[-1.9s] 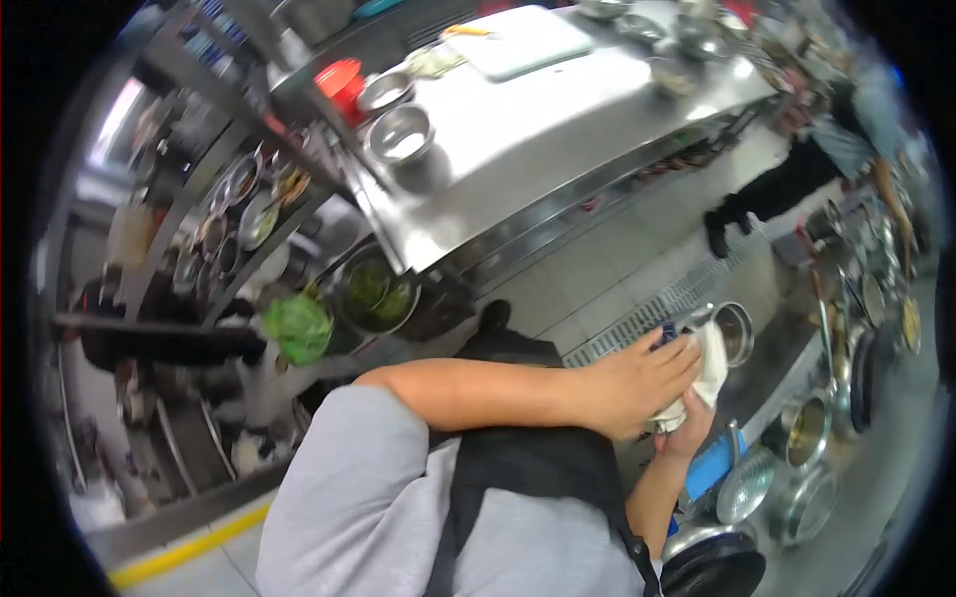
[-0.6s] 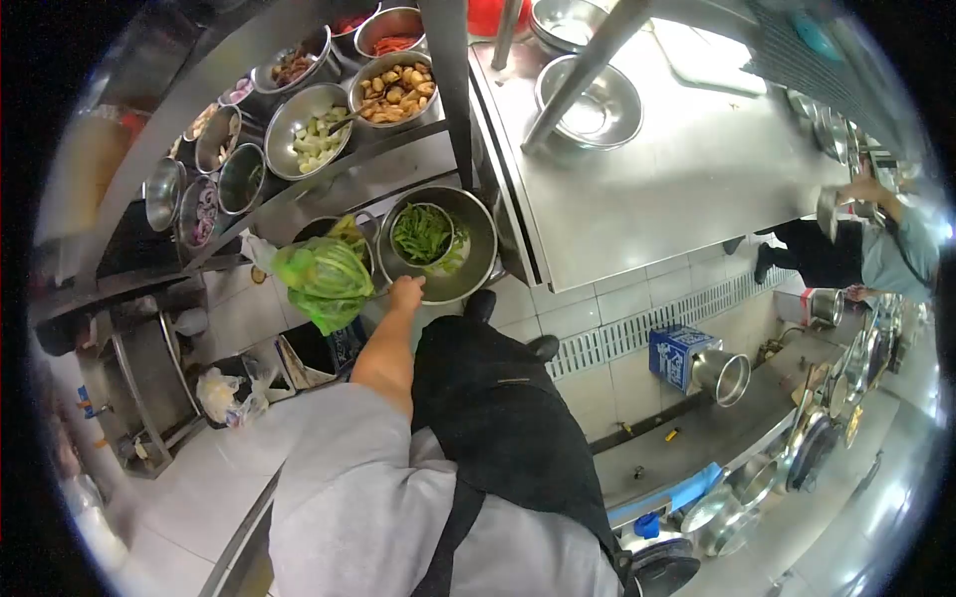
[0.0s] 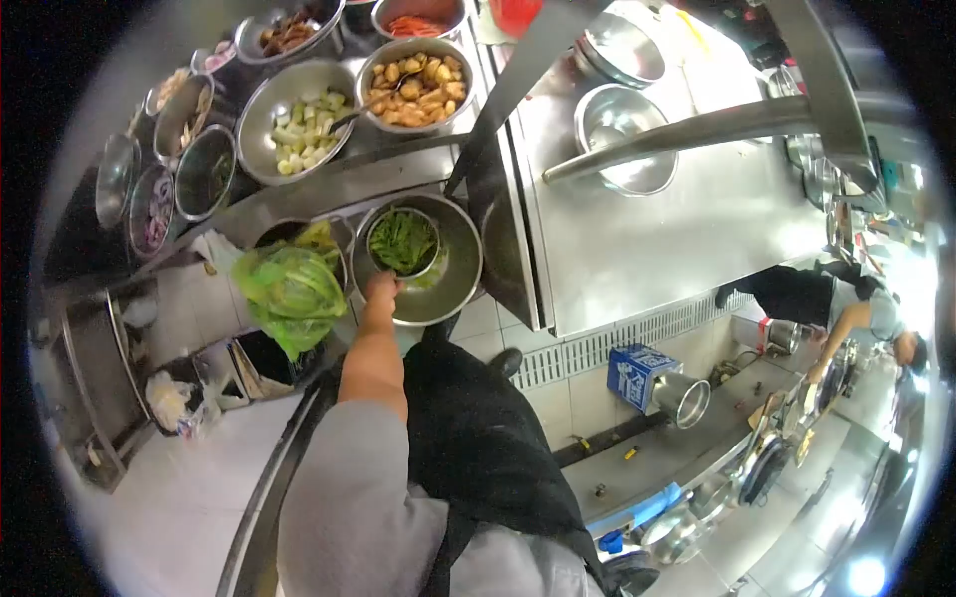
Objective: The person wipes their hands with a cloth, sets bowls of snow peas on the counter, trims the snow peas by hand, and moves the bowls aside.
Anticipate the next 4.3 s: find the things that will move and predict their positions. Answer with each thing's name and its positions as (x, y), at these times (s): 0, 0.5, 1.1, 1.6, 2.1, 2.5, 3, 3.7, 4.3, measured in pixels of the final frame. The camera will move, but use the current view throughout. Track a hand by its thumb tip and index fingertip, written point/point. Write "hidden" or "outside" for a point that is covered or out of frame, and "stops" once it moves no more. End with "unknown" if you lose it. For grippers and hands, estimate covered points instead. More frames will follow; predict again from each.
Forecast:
small steel bowl of snow peas: (403, 242) (447, 310) (694, 278) (700, 248) (696, 246) (714, 228) stops
large steel bowl of snow peas: (418, 260) (418, 260) (418, 260) (409, 258) (414, 336) (501, 377) (715, 255) (630, 291) (617, 297)
bunch of snow pea trimmings: hidden hidden hidden hidden hidden hidden (784, 282) (734, 290) (706, 339)
left hand: (390, 269)/(387, 268) (392, 333)/(388, 333) (523, 331)/(523, 333) (405, 315)/(394, 318) (400, 408)/(394, 400) (478, 492)/(470, 480) (728, 350)/(719, 342) (615, 390)/(613, 391) (632, 385)/(627, 358)
right hand: (548, 511)/(551, 505) (586, 450)/(589, 437) (700, 302)/(699, 281) (722, 269)/(723, 264) (719, 264)/(722, 257) (744, 251)/(751, 239) (782, 298)/(797, 262) (738, 290)/(730, 280) (705, 340)/(699, 326)

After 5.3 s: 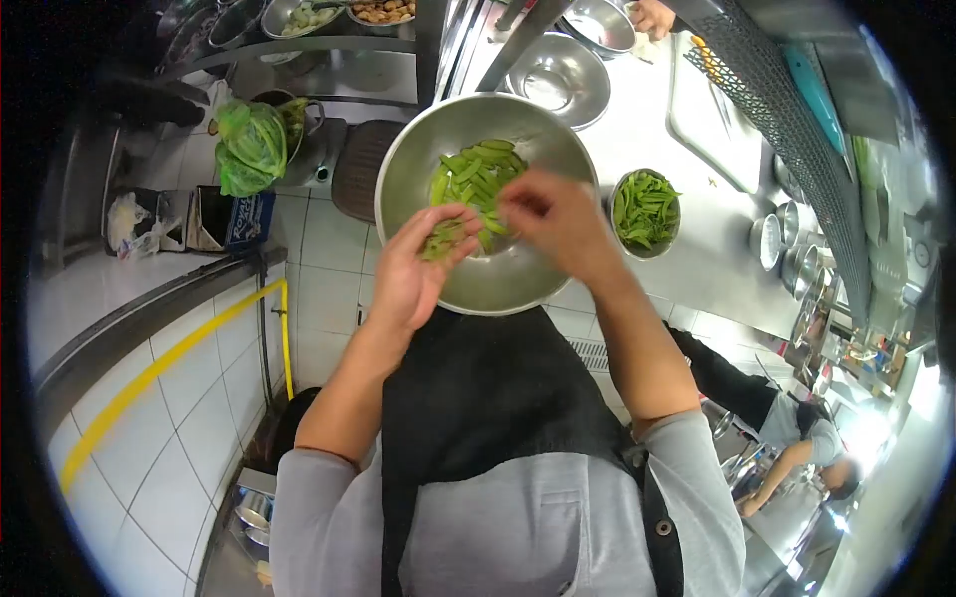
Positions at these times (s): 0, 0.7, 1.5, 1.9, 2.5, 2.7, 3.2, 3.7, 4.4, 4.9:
bunch of snow pea trimmings: (442, 239) (352, 269) (386, 295) (422, 291) (377, 288) (382, 284) (425, 273) (412, 287) (455, 276) (458, 270)
left hand: (419, 213)/(448, 208) (330, 247)/(353, 240) (369, 270)/(392, 267) (404, 263)/(433, 260) (360, 260)/(382, 259) (365, 257)/(389, 253) (402, 244)/(432, 240) (403, 252)/(423, 259) (483, 271)/(484, 271) (476, 259)/(478, 270)
right hand: (511, 204)/(512, 195) (537, 207)/(537, 203) (485, 257)/(488, 256) (456, 283)/(452, 267) (504, 186)/(506, 180) (509, 187)/(511, 184) (476, 230)/(478, 220) (503, 240)/(507, 238) (498, 275)/(501, 270) (490, 273)/(493, 259)

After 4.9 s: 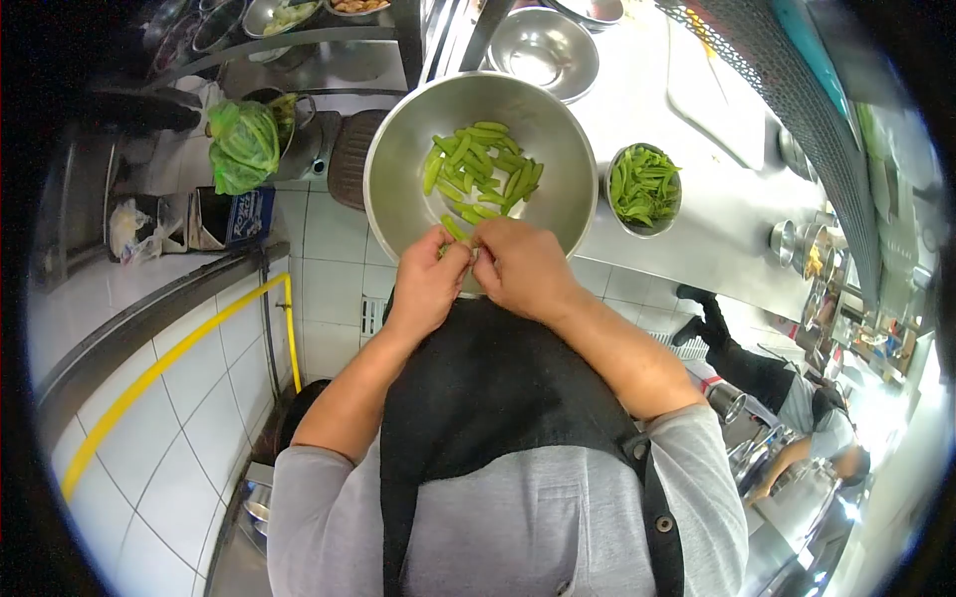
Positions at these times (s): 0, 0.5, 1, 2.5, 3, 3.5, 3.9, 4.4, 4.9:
small steel bowl of snow peas: (644, 188) (644, 188) (644, 188) (644, 188) (644, 188) (644, 188) (644, 188) (654, 196) (685, 212)
large steel bowl of snow peas: (481, 184) (481, 184) (481, 184) (481, 184) (481, 184) (481, 184) (481, 184) (481, 184) (461, 182)
bunch of snow pea trimmings: (444, 252) hidden hidden hidden hidden (580, 222) (729, 229) (755, 247) (755, 247)
snow pea pod: (456, 230) (488, 235) (496, 252) hidden hidden hidden hidden hidden hidden
left hand: (462, 240)/(465, 252) (488, 249)/(489, 259) (488, 272)/(475, 277) (481, 201)/(468, 219) (450, 190)/(456, 206) (522, 167)/(540, 189) (657, 169)/(665, 180) (665, 200)/(658, 183) (404, 259)/(393, 252)
right hand: (477, 254)/(480, 239) (535, 209)/(539, 200) (515, 243)/(510, 235) (553, 173)/(550, 171) (514, 157)/(515, 158) (545, 216)/(539, 199) (680, 213)/(675, 192) (671, 213)/(676, 196) (705, 204)/(707, 191)

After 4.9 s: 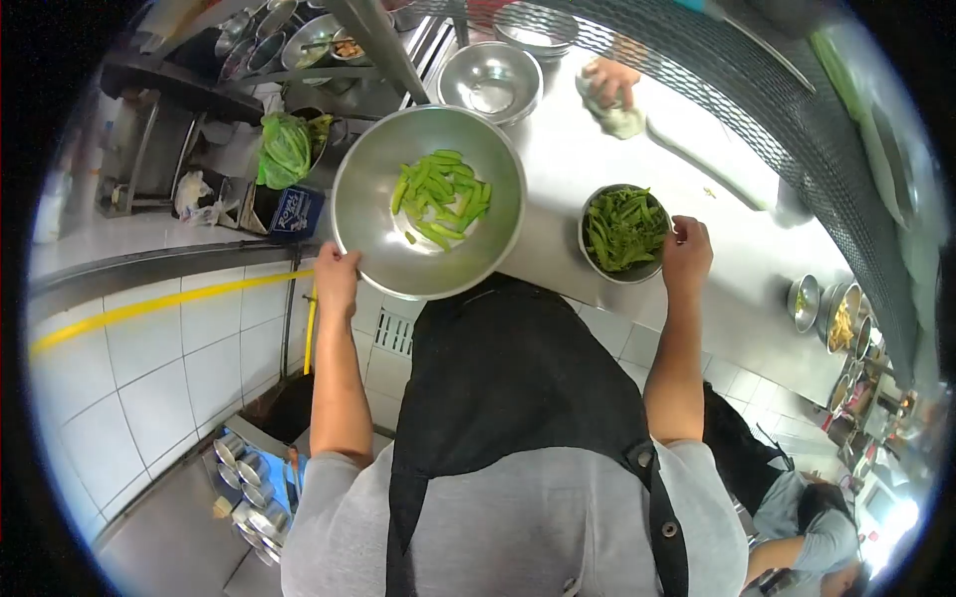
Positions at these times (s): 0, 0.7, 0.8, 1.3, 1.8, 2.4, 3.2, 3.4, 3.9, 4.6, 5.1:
small steel bowl of snow peas: (626, 233) (582, 224) (574, 223) (535, 217) (515, 220) (495, 223) stops
large steel bowl of snow peas: (429, 201) (520, 199) (577, 219) (653, 278) (666, 271) stops
handful of snow peas: hidden hidden hidden (683, 275) (683, 275) (720, 290) (666, 249) stops
left hand: (352, 253)/(348, 248) (403, 236)/(407, 219) (458, 240)/(463, 227) (588, 267)/(589, 244) (476, 232)/(462, 190) (454, 237)/(444, 216) (453, 237)/(449, 221) (454, 240)/(450, 224) (460, 240)/(455, 224) (451, 239)/(437, 220) (449, 242)/(433, 221)
right hand: (671, 233)/(674, 218) (624, 252)/(620, 240) (668, 289)/(655, 271) (702, 347)/(691, 331) (682, 272)/(709, 246) (716, 286)/(723, 277) (653, 285)/(664, 269) (699, 269)/(703, 262) (667, 297)/(665, 296) (673, 296)/(670, 295) (660, 298)/(659, 300)

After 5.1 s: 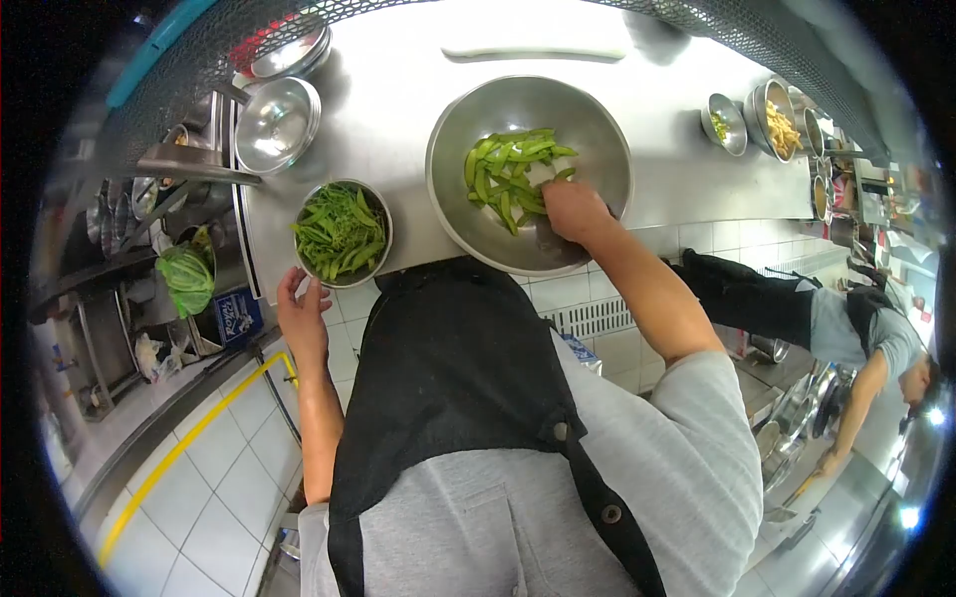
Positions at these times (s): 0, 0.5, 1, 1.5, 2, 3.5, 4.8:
snow pea pod: hidden hidden hidden hidden (319, 231) (320, 221) (338, 225)
left hand: (310, 278)/(293, 268) (315, 277)/(294, 261) (306, 267)/(289, 240) (302, 254)/(299, 238) (289, 255)/(282, 222) (295, 224)/(296, 220) (326, 227)/(325, 215)
right hand: (550, 202)/(552, 204) (502, 187)/(508, 187) (350, 242)/(348, 221) (320, 256)/(321, 238) (315, 240)/(325, 228) (345, 226)/(346, 225) (351, 246)/(349, 234)

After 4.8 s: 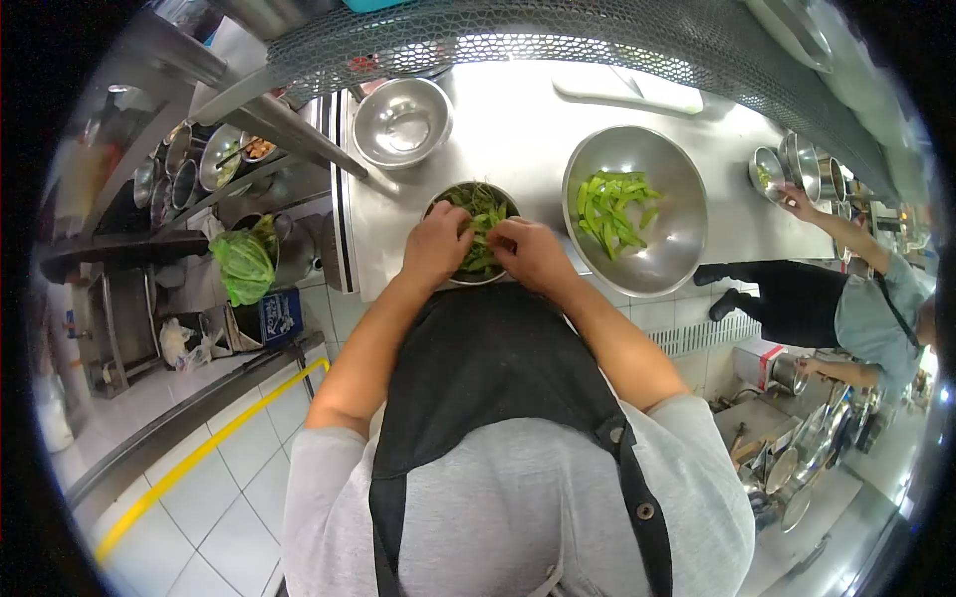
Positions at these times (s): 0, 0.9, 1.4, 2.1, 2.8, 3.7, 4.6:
snow pea pod: (478, 228) (461, 221) (474, 223) (477, 215) (480, 236) (432, 211) (366, 224)
left hand: (462, 228)/(460, 217) (443, 205)/(443, 208) (453, 219)/(448, 218) (467, 222)/(462, 215) (481, 240)/(478, 223) (429, 207)/(429, 212) (364, 217)/(364, 214)
right hand: (494, 249)/(490, 238) (498, 229)/(498, 224) (487, 238)/(485, 232) (502, 226)/(498, 210) (494, 234)/(493, 223) (491, 238)/(489, 233) (481, 242)/(476, 229)

